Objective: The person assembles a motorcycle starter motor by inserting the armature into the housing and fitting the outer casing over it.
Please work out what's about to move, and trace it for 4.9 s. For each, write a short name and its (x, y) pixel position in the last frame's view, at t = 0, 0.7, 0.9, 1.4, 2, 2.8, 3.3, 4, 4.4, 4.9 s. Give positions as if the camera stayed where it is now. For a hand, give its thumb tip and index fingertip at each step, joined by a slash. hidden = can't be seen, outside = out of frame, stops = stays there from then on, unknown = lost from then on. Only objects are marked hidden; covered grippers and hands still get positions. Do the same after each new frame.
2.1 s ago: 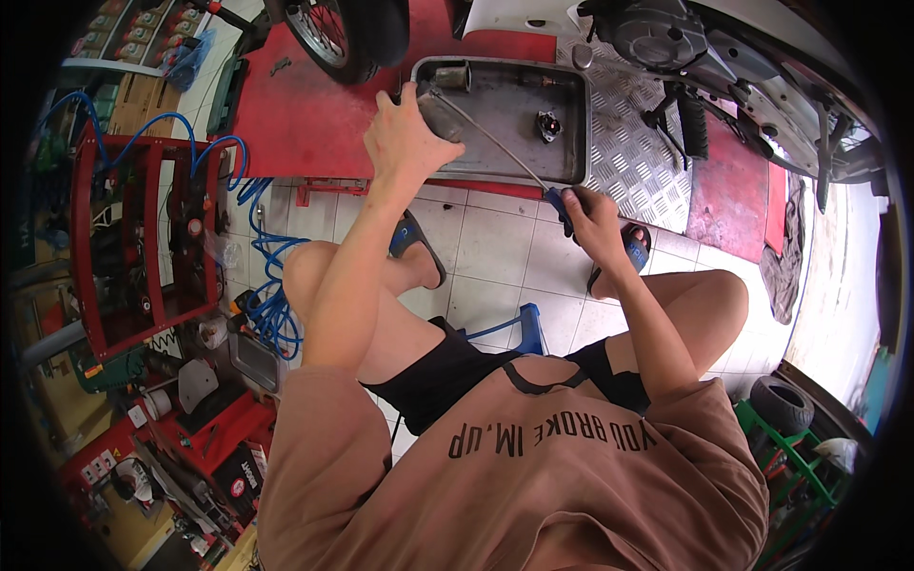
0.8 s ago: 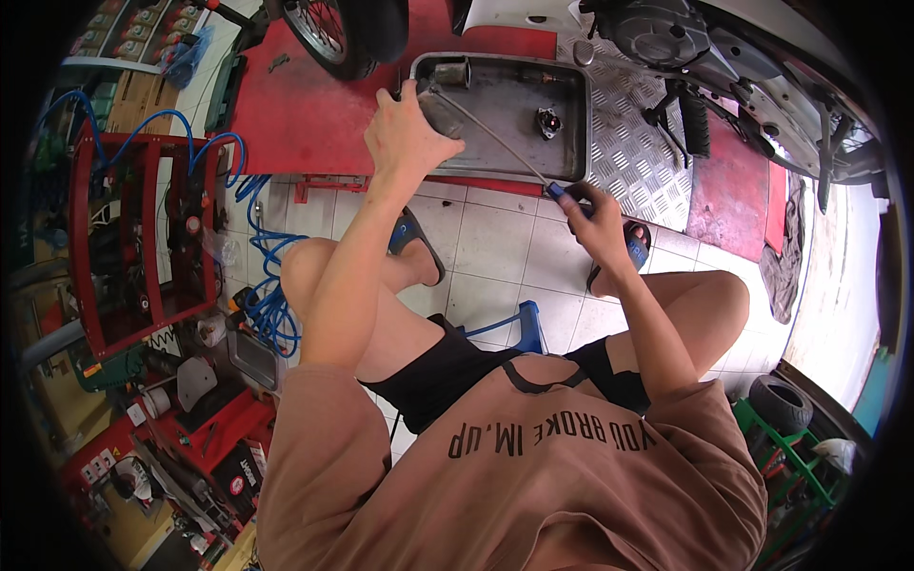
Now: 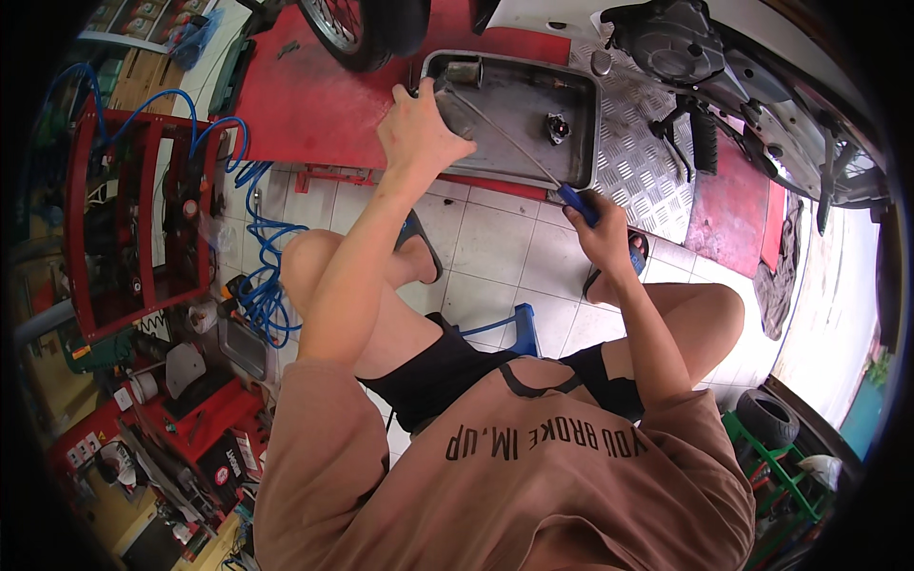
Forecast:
grey cylindrical starter motor: (453, 113) (455, 116) (457, 118) (455, 117) (455, 118) (458, 119) (458, 118) (460, 119) (463, 122) (468, 131)
long blue-handled screwdriver: (523, 151) (524, 154) (527, 156) (523, 154) (526, 155) (525, 156) (526, 157) (525, 160) (528, 163) (529, 176)
left hand: (465, 145)/(425, 82) (466, 146)/(426, 85) (467, 147)/(427, 86) (467, 148)/(428, 86) (467, 149)/(428, 87) (467, 150)/(429, 87) (467, 151)/(428, 87) (471, 151)/(432, 89) (474, 154)/(434, 92) (478, 159)/(441, 99)
right hand: (564, 213)/(578, 201) (579, 198)/(583, 206) (582, 189)/(585, 202) (575, 199)/(585, 206) (575, 198)/(584, 202) (570, 206)/(582, 207) (571, 203)/(581, 203) (565, 209)/(578, 202) (564, 214)/(575, 207) (562, 218)/(562, 217)

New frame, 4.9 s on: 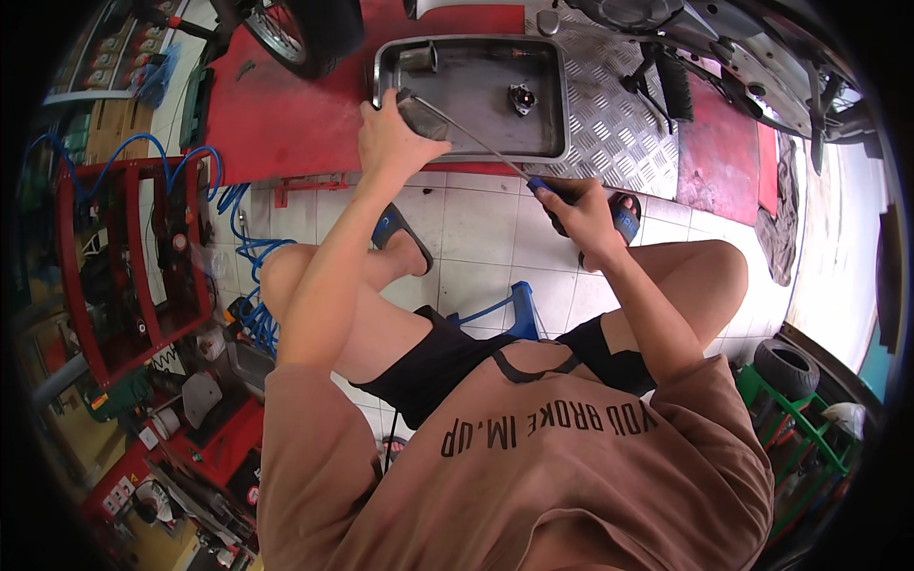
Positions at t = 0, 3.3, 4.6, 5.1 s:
grey cylindrical starter motor: (423, 118) (470, 132) stops
long blue-handled screwdriver: (494, 153) (571, 163) hidden (563, 121)
left hand: (440, 145)/(392, 91) (535, 428)/(533, 413) (398, 359)/(392, 326) (356, 123)/(345, 117)
right hand: (535, 191)/(536, 190) (579, 179)/(585, 149) (578, 97)/(571, 59) (569, 132)/(586, 133)

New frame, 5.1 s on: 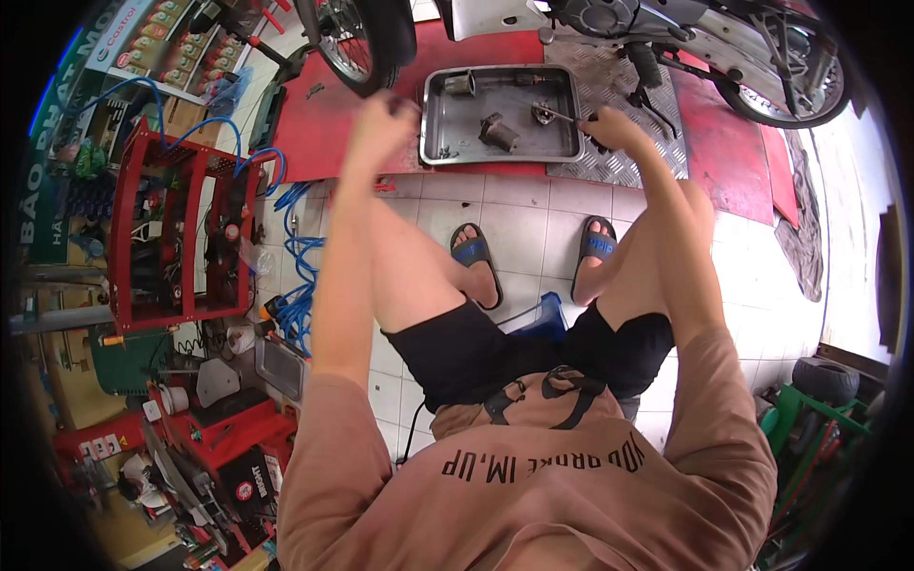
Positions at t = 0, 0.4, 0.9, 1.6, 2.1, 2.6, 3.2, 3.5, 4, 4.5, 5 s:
grey cylindrical starter motor: (498, 134) (498, 135) (486, 140) (387, 121) (383, 118) (391, 112) stops
long blue-handled screwdriver: (573, 120) (541, 97) (554, 101) (508, 145) (504, 152) stops
left hand: (409, 101)/(401, 102) (502, 138)/(470, 140) (493, 125)/(475, 137) (369, 109)/(381, 106) (365, 105)/(379, 104) (373, 99)/(390, 98) stops
right hand: (577, 126)/(594, 131) (574, 130)/(580, 132) (584, 124)/(593, 134) (538, 150)/(547, 146) (533, 153)/(548, 147) (533, 154)/(546, 149) stops

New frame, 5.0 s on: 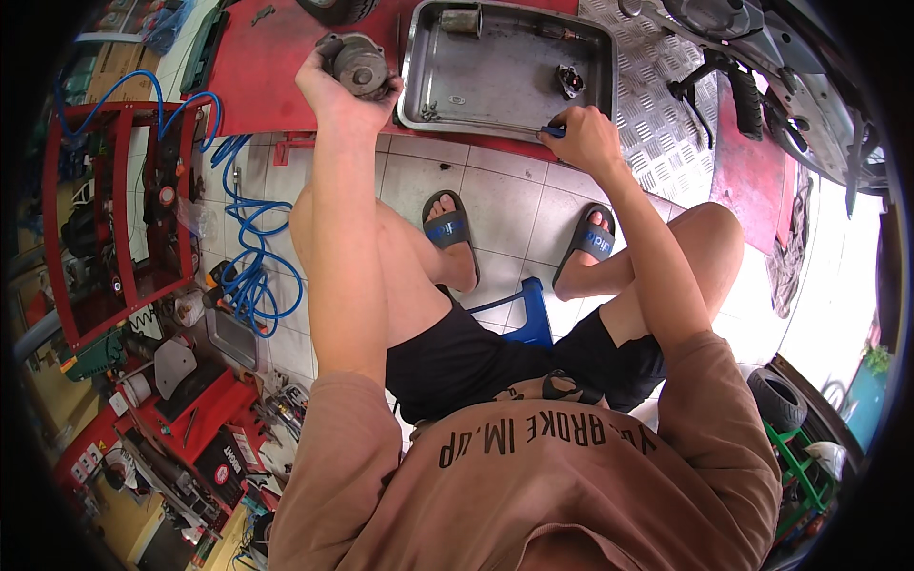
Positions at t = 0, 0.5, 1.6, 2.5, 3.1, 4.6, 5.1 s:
grey cylindrical starter motor: (358, 66) (354, 68) (394, 57) stops
long blue-handled screwdriver: (506, 126) (520, 120) (513, 93) (509, 91) (507, 90) (495, 92) (491, 89)
left hand: (330, 42)/(358, 40) (322, 46)/(355, 43) (336, 36)/(383, 24) (346, 32)/(391, 24) (349, 31)/(392, 24) (350, 34)/(378, 29) (345, 38)/(376, 26)
right hand: (546, 135)/(559, 127) (560, 135)/(575, 128) (575, 154)/(582, 138) (569, 146)/(576, 133) (565, 146)/(572, 130) (555, 147)/(563, 146) (562, 134)/(566, 126)

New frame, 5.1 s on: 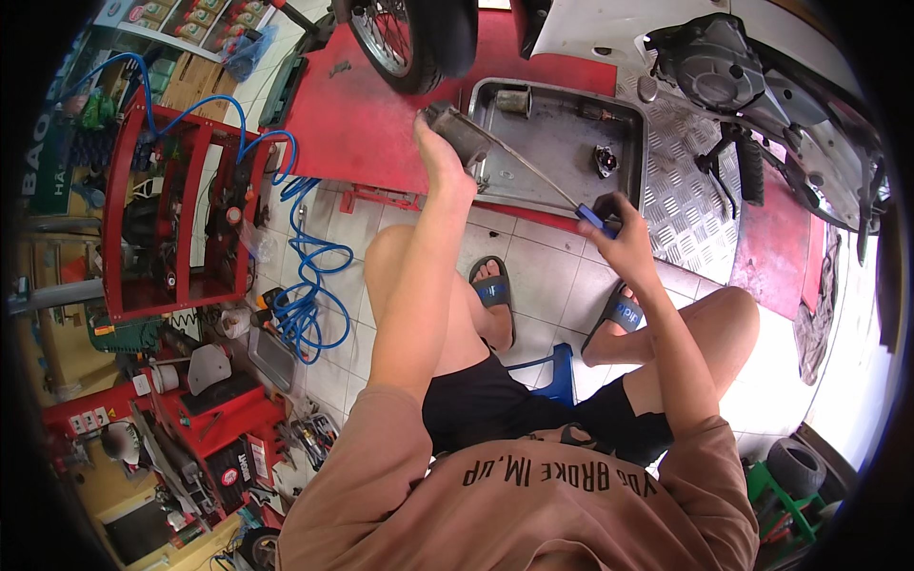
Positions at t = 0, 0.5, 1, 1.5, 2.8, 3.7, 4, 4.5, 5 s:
right hand: (589, 211)/(594, 204) (585, 213)/(594, 222) (592, 204)/(599, 208) (588, 214)/(595, 220) (580, 223)/(592, 223) (585, 220)/(594, 222) (583, 222)/(598, 215) (591, 208)/(597, 217) (582, 221)/(596, 224)

